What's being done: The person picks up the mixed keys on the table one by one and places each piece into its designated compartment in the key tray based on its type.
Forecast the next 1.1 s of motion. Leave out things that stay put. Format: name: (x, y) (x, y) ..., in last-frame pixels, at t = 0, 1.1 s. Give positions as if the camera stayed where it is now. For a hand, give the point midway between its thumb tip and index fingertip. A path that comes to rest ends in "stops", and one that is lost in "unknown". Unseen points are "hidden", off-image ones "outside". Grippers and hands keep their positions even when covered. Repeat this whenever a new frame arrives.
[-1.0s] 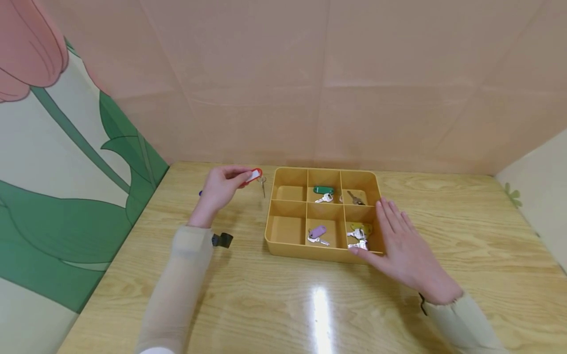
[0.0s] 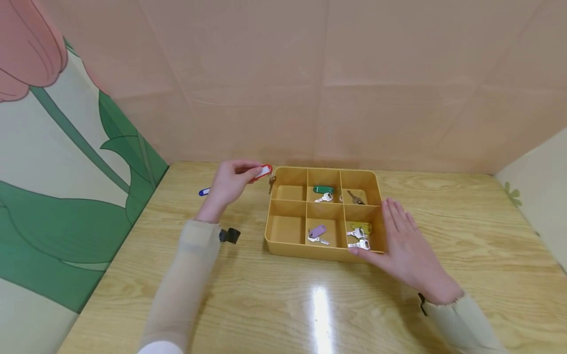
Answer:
key with red tag: (266, 173) (278, 163)
left hand: (272, 167) (284, 157)

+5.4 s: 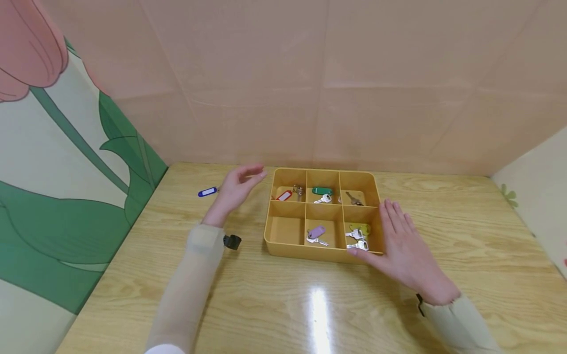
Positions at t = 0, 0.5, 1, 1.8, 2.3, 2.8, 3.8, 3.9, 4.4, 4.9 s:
left hand: (274, 169) (266, 174) (250, 175) (231, 177) (224, 177) (224, 182) (222, 194) stops

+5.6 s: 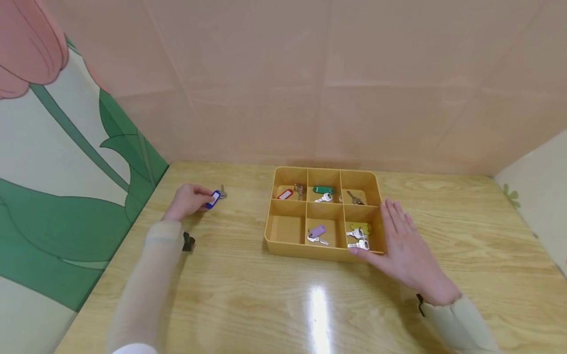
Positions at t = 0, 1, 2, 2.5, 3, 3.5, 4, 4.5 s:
key with blue tag: (215, 198) (225, 192) (230, 192) (233, 189) (236, 185) (240, 180) (250, 178) (261, 181)
left hand: (223, 197) (229, 195) (234, 186) (237, 181) (239, 178) (243, 171) (251, 169) (263, 171)

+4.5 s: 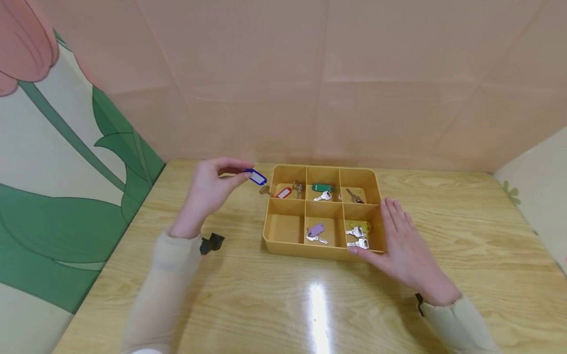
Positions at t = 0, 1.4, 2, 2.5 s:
key with blue tag: (259, 181) (279, 207) (280, 215) (285, 218)
left hand: (261, 170) (286, 197) (288, 204) (294, 208)

